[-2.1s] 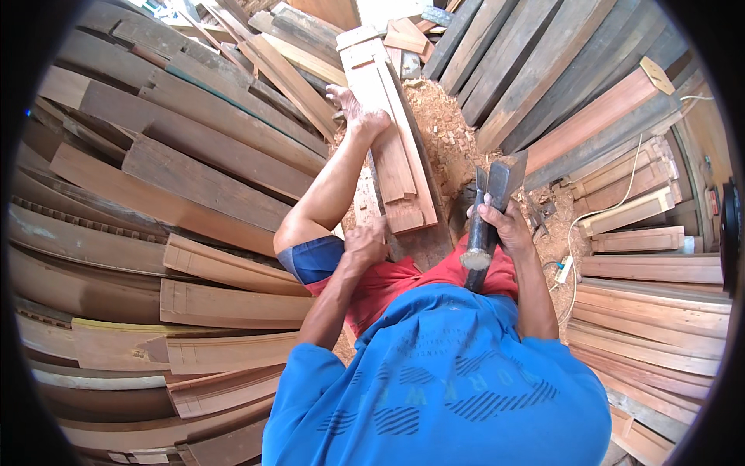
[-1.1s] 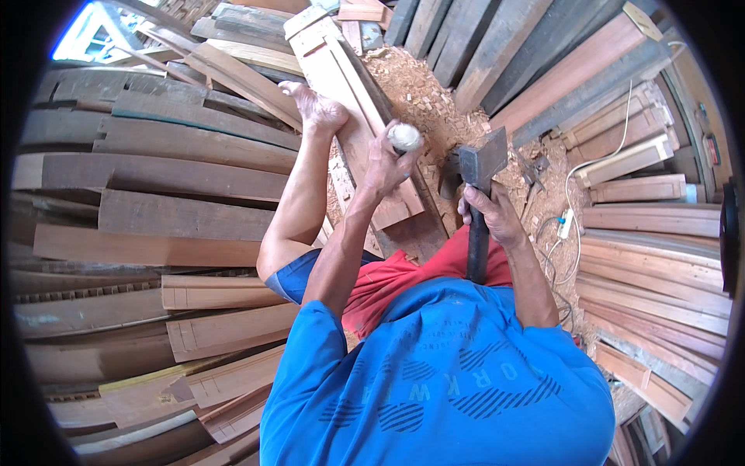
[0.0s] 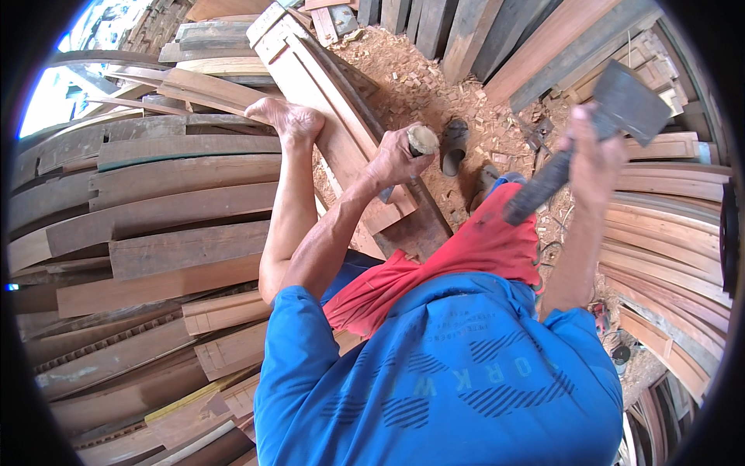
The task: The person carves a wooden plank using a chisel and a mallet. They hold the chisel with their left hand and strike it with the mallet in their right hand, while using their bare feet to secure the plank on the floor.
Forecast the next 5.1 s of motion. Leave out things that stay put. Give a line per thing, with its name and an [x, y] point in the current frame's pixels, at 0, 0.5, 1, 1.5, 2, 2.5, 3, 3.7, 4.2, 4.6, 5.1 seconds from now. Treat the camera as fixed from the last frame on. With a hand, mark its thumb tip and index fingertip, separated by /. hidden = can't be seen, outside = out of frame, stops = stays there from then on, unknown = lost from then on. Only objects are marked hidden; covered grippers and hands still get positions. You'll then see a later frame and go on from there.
steel chisel with pale mushroomed handle end: [407, 161] [408, 169] [399, 179] [356, 161] [399, 166] [412, 177] [392, 162] [419, 174] [425, 171] [401, 143] [408, 160]
dark hatchet-shaped mallet: [596, 130] [575, 113] [532, 123] [484, 166] [564, 147] [591, 144] [533, 136] [548, 140] [530, 142] [501, 159] [583, 144]
left hand: [436, 154]/[425, 146] [443, 169]/[434, 157] [433, 181]/[425, 168] [387, 153]/[372, 145] [435, 152]/[417, 148] [450, 172]/[436, 161] [427, 156]/[412, 148] [454, 169]/[444, 157] [454, 177]/[449, 162] [438, 135]/[421, 129] [443, 151]/[430, 143]
right hand: [569, 113]/[564, 120] [527, 102]/[532, 109] [492, 123]/[498, 130] [468, 185]/[473, 168] [535, 146]/[543, 142] [557, 132]/[564, 131] [502, 145]/[512, 135] [515, 144]/[527, 141] [497, 158]/[506, 155] [482, 174]/[489, 159] [547, 137]/[556, 138]

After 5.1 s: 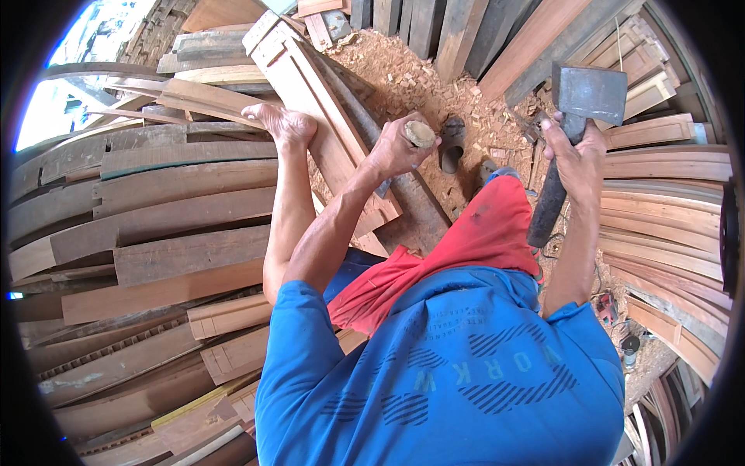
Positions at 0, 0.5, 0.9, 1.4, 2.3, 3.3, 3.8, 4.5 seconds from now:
steel chisel with pale mushroomed handle end: [405, 154] [398, 159] [400, 148] [416, 165] [402, 151] [408, 166] [419, 170] [406, 180]
dark hatchet-shaped mallet: [575, 126] [530, 119] [569, 125] [483, 149] [506, 138] [546, 121] [506, 132] [472, 165]
left hand: [439, 143]/[426, 136] [433, 149]/[419, 142] [435, 134]/[420, 131] [449, 158]/[441, 144] [437, 138]/[420, 134] [443, 154]/[428, 149] [453, 166]/[445, 149] [437, 175]/[428, 164]
right hand: [539, 122]/[548, 122] [502, 129]/[511, 124] [540, 121]/[549, 117] [479, 153]/[489, 147] [487, 154]/[494, 141] [513, 123]/[522, 120] [481, 148]/[488, 141] [466, 182]/[474, 173]

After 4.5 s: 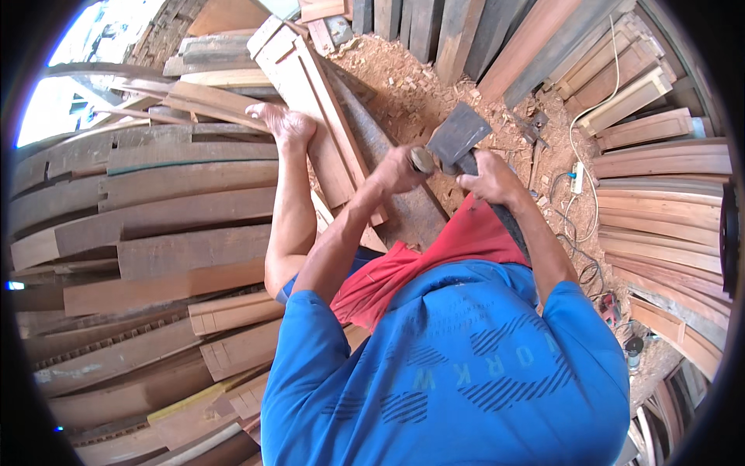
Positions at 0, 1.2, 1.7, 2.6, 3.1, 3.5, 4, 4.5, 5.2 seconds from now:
steel chisel with pale mushroomed handle end: [404, 177] [469, 217] [487, 216] [325, 162] [388, 212] [334, 160] [343, 152] stops
dark hatchet-shaped mallet: [468, 161] [467, 184] [484, 178] [457, 179] [475, 178] [465, 165] [479, 83] [489, 45] [415, 24]
left hand: [434, 172]/[425, 161] [380, 204]/[378, 188] [384, 226]/[375, 204] [340, 140]/[329, 144] [403, 189]/[390, 190] [341, 132]/[332, 139] [350, 124]/[342, 131] stops
right hand: [462, 177]/[470, 169] [452, 199]/[448, 178] [468, 185]/[470, 175] [435, 188]/[442, 184] [453, 182]/[457, 180] [444, 190]/[456, 187] [438, 135]/[450, 120] [423, 89]/[439, 83] [351, 58]/[360, 37]

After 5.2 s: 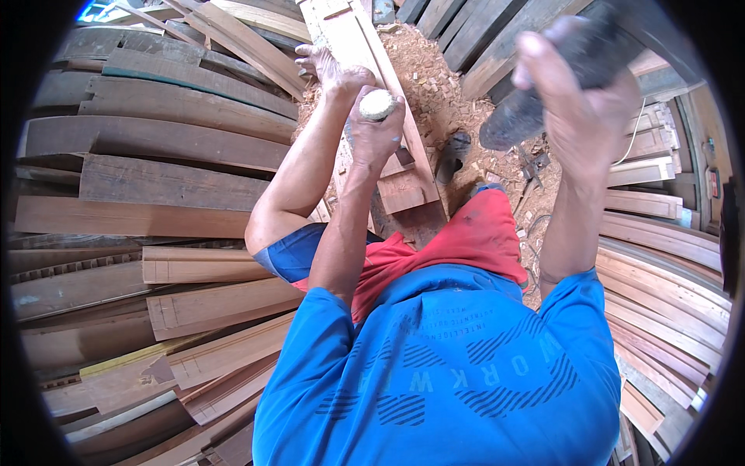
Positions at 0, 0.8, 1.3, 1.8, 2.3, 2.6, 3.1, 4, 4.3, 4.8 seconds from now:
steel chisel with pale mushroomed handle end: [384, 123] [389, 118] [384, 118] [385, 121] [396, 122] [394, 126] [392, 137] [379, 126] stops
dark hatchet-shaped mallet: [588, 61] [514, 29] [479, 19] [404, 76] [418, 74] [427, 72] [419, 98] [545, 56] [553, 55] [582, 62]
left hand: [400, 100]/[389, 104] [407, 94]/[396, 98] [400, 97]/[391, 101] [399, 97]/[390, 101] [413, 101]/[402, 104] [408, 106]/[399, 109] [408, 116]/[402, 112] [395, 103]/[383, 107] stops

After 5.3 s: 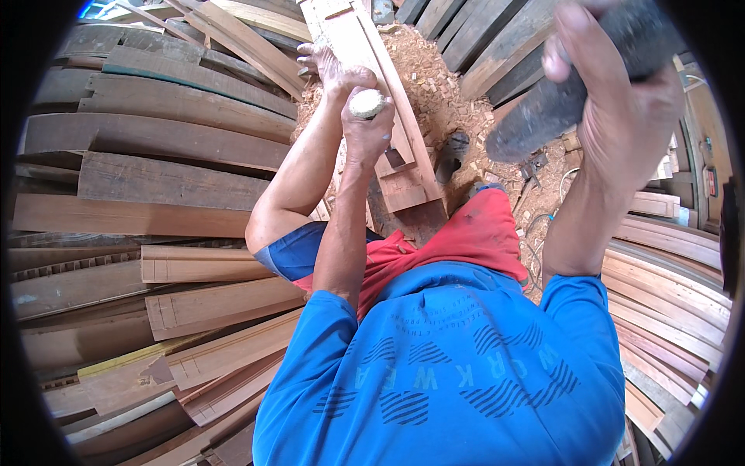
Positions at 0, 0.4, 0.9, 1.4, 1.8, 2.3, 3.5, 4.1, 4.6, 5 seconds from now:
steel chisel with pale mushroomed handle end: [376, 123] [380, 119] [392, 117] [388, 125] [391, 124] [384, 139] [386, 139] [385, 150] [366, 133] [367, 132]
dark hatchet-shaped mallet: [600, 64] [405, 59] [483, 8] hidden [440, 71] [411, 100] [432, 59] [443, 123] [480, 209] [479, 207]
left hand: [391, 99]/[383, 98] [397, 96]/[389, 98] [397, 101]/[388, 102] [405, 110]/[394, 109] [406, 107]/[398, 108] [405, 118]/[397, 117] [405, 121]/[394, 124] [408, 138]/[401, 133] [382, 110]/[369, 113] [383, 110]/[371, 111]
right hand: outside [444, 98]/[440, 66] outside unknown

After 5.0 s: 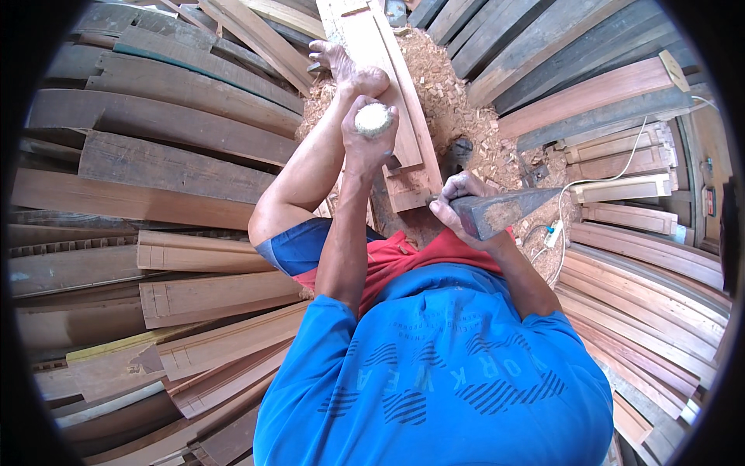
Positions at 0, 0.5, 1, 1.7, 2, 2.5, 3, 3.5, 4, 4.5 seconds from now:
dark hatchet-shaped mallet: [484, 212] [493, 181] [619, 129] [424, 59] [442, 46] [489, 14] [419, 83] [477, 218] [481, 210] [493, 142]
right hand: [434, 206]/[450, 197] [442, 185]/[455, 175] [610, 92]/[613, 63] [440, 97]/[442, 57] unknown

